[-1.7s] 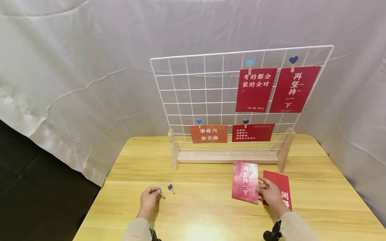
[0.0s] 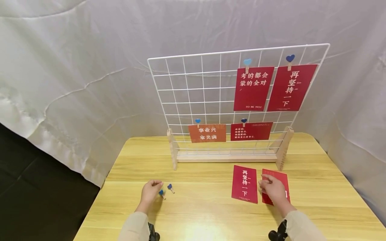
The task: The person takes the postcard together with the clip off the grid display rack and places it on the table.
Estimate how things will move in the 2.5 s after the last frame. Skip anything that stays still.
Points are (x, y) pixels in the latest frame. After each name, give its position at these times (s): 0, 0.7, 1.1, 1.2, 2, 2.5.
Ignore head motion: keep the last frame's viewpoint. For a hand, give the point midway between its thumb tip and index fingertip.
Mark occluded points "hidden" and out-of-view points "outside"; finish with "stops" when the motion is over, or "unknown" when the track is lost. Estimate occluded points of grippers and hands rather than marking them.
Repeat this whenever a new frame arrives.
left hand: (163, 182) (174, 155) (185, 137) (188, 134) (216, 99) (233, 80)
right hand: (262, 178) (263, 155) (265, 141) (265, 139) (265, 115) (267, 103)

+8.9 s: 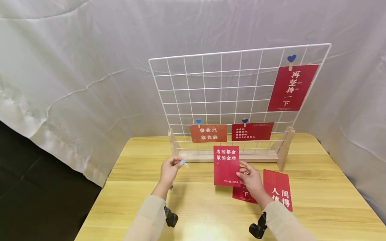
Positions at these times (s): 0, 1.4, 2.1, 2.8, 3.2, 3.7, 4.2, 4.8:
red postcard with text 考的都会 蒙的全对: (227, 166) (220, 178) (219, 183) stops
light blue heart clip: (183, 163) (156, 197) (156, 200) stops
left hand: (185, 161) (156, 195) (156, 199) (155, 199) (153, 198) (156, 186) (170, 170) (187, 145)
right hand: (239, 166) (231, 177) (230, 181) (233, 182) (232, 183) (232, 178) (239, 166) (260, 151)

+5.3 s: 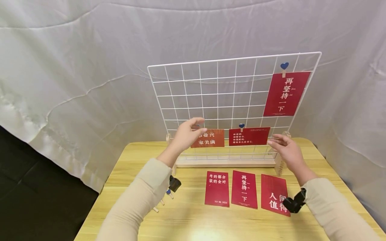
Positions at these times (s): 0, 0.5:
left hand: (207, 124) (231, 105)
right hand: (271, 139) (287, 122)

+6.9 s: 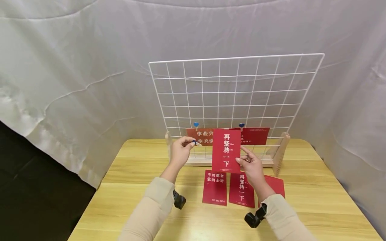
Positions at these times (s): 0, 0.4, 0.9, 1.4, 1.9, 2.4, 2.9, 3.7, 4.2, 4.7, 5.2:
red postcard with vertical text 再坚持一下: (226, 151) (219, 159) (207, 171) (197, 181) (191, 188) (188, 189) stops
dark blue heart clip: (196, 143) (183, 154) (173, 169) (169, 190) (170, 208) stops
left hand: (196, 141) (184, 152) (174, 166) (170, 186) (170, 205) (170, 206) (170, 203) (169, 198) (171, 187) (179, 171) (185, 152)
right hand: (240, 152) (231, 159) (219, 171) (208, 180) (201, 186) (200, 187) (200, 188) (207, 184) (213, 176) (221, 163) (226, 149)

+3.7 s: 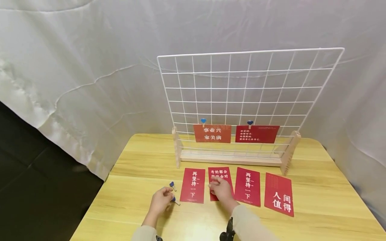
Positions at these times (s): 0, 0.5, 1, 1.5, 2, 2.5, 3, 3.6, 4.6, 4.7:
left hand: (174, 193) (177, 182) (185, 167) (192, 148) (198, 129) (206, 121) stops
right hand: (212, 180) (219, 172) (227, 160) (233, 146) (235, 139) (234, 135) (230, 133) (230, 133) (228, 138) (228, 138)

